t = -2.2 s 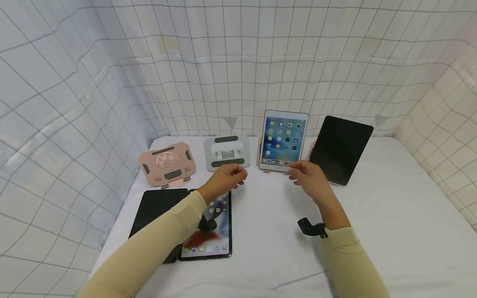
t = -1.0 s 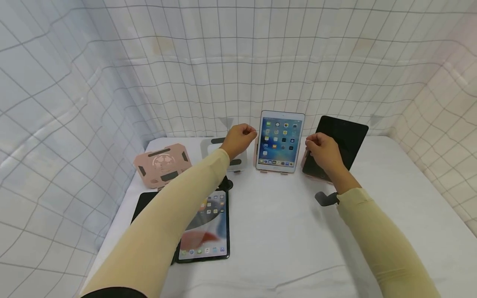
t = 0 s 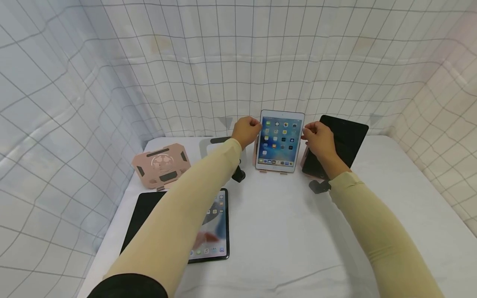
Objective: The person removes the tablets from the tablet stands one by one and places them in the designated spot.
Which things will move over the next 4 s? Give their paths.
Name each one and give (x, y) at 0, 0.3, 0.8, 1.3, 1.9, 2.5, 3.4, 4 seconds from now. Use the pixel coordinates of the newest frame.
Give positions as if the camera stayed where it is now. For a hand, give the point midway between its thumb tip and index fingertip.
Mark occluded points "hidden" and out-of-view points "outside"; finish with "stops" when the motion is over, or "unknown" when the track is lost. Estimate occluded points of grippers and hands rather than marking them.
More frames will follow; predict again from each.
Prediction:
white tablet with blue home screen: (279, 141) (280, 141) (280, 142) (282, 143) (285, 149) (282, 161) (273, 180) (267, 193)
left hand: (253, 126) (253, 126) (253, 127) (254, 129) (254, 134) (250, 146) (240, 162) (232, 175)
right hand: (297, 128) (297, 129) (296, 130) (297, 132) (301, 133) (300, 145) (293, 161) (284, 171)

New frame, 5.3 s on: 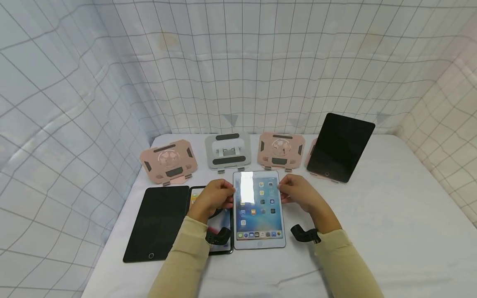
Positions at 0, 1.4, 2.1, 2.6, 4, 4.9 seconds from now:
white tablet with blue home screen: (258, 209) (258, 215) (258, 217) (265, 220) stops
left hand: (226, 190) (225, 197) (227, 199) (233, 194) (269, 161) (292, 143)
right hand: (271, 187) (268, 194) (269, 194) (269, 189) (327, 172) (356, 160)

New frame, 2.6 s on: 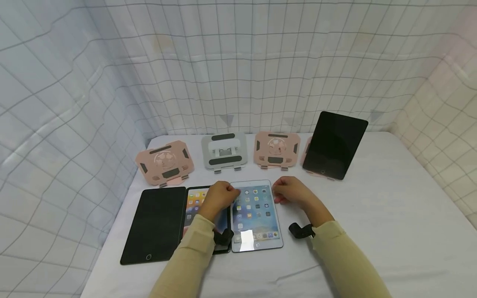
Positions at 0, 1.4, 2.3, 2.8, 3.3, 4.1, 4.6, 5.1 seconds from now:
left hand: (229, 193) (264, 160) (287, 141) (294, 134) (302, 131) (308, 129) (308, 132) (307, 134)
right hand: (266, 188) (322, 170) (351, 157) (355, 149) (356, 142) (352, 139) (353, 142) (355, 142)

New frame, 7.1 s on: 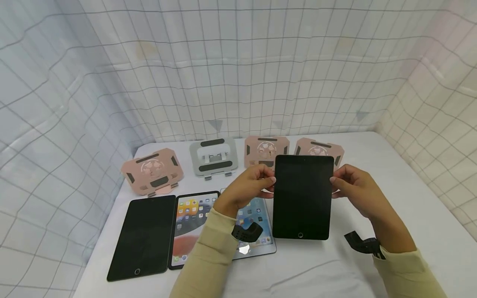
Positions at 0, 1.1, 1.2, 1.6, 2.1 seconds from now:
black tablet with dark screen: (303, 197) (298, 210) (298, 210) (294, 210) (292, 212)
left hand: (267, 180) (264, 196) (263, 196) (261, 195) (258, 197)
right hand: (324, 180) (310, 189) (308, 189) (303, 187) (299, 190)

